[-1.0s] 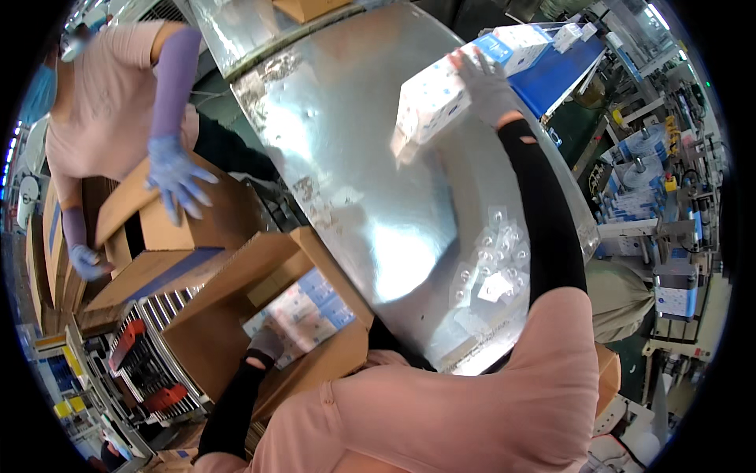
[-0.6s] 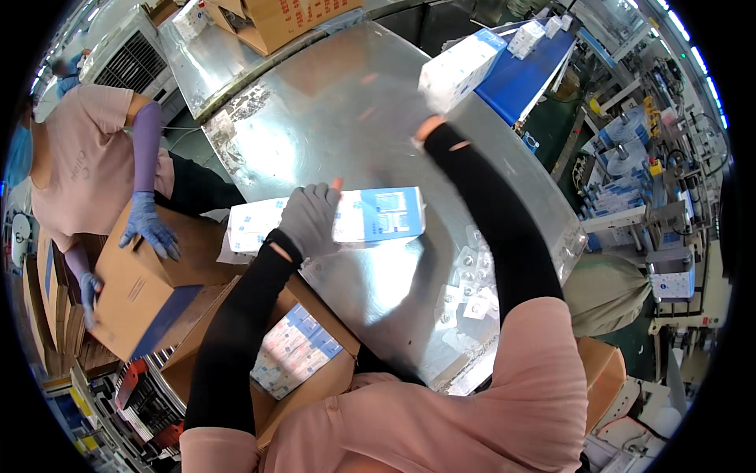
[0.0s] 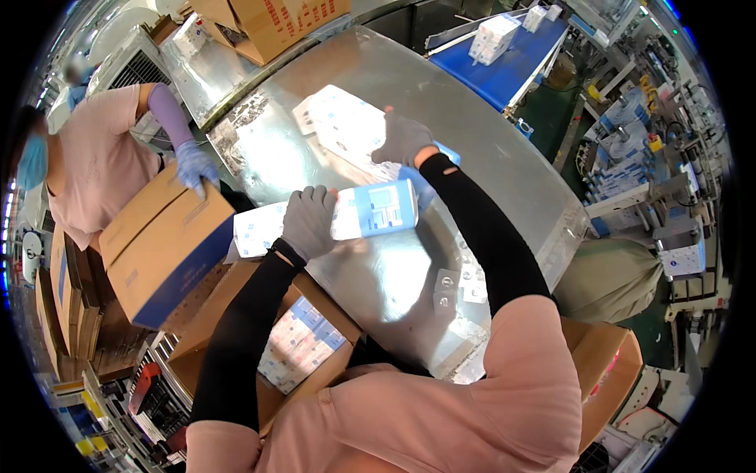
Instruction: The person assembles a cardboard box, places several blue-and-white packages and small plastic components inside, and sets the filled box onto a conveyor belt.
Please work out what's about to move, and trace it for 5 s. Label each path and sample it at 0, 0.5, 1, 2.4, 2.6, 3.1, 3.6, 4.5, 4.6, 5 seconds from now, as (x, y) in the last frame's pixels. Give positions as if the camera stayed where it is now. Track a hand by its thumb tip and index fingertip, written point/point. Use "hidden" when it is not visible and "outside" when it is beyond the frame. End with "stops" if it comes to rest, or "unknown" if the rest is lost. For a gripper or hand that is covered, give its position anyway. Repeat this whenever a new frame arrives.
brown cardboard box: (269, 343) (269, 343) (269, 343) (269, 343) (269, 343) (269, 343) (269, 343) (269, 343) (260, 365) (225, 371)
blue-and-white tissue package: (331, 218) (234, 313) (307, 366) (313, 361) (295, 373) (312, 373) (312, 373) (312, 373) (300, 379) (260, 386)
blue-and-white tissue package: (372, 136) (395, 197) (255, 335) (273, 312) (273, 312) (273, 312) (273, 312) hidden hidden hidden
blue-and-white tissue package: (494, 38) (494, 38) (494, 38) (301, 193) (214, 375) (272, 351) (272, 352) (265, 371) (253, 379) (224, 381)
blue-and-white tissue package: (535, 18) (535, 18) (535, 18) (535, 18) (535, 18) (417, 93) (353, 158) (261, 318) (231, 352) (203, 359)
left hand: (335, 225)/(333, 194) (239, 387)/(214, 368) (317, 381)/(296, 347) (314, 372)/(301, 341) (324, 380)/(323, 368) (300, 358)/(269, 336) (295, 355)/(266, 334) (240, 367)/(224, 362) (226, 389)/(223, 389) (179, 387)/(179, 389)
right hand: (375, 157)/(389, 116) (434, 164)/(422, 162) (272, 319)/(251, 310) (332, 264)/(320, 216) (256, 354)/(240, 332) (421, 105)/(391, 72) (367, 193)/(361, 136) (280, 320)/(260, 300) (286, 315)/(262, 297) (317, 303)/(320, 299)

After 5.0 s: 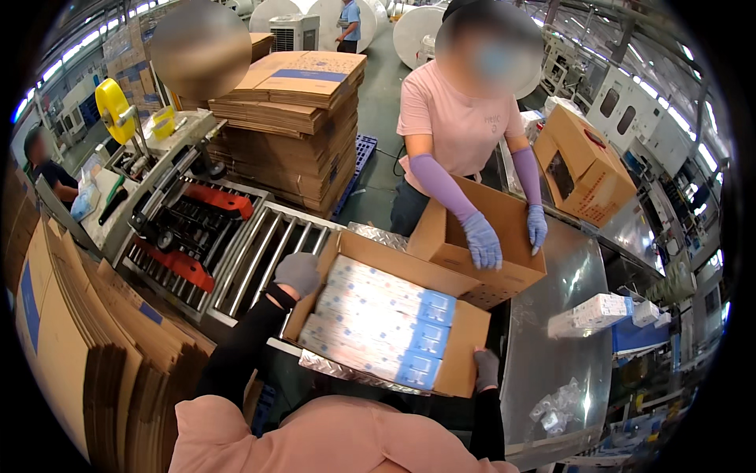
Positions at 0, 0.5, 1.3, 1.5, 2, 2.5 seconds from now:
brown cardboard box: (384, 317) (336, 299) (261, 254) (219, 230) (181, 235) (181, 235)
left hand: (317, 272)/(311, 271) (350, 229)/(337, 216) (265, 220)/(249, 205) (228, 206)/(213, 192) (296, 303)/(280, 285) (103, 342)/(84, 316)
right hand: (474, 349)/(474, 349) (368, 329)/(377, 292) (328, 280)/(353, 273) (276, 241)/(299, 230) (289, 304)/(294, 282) (417, 404)/(420, 395)

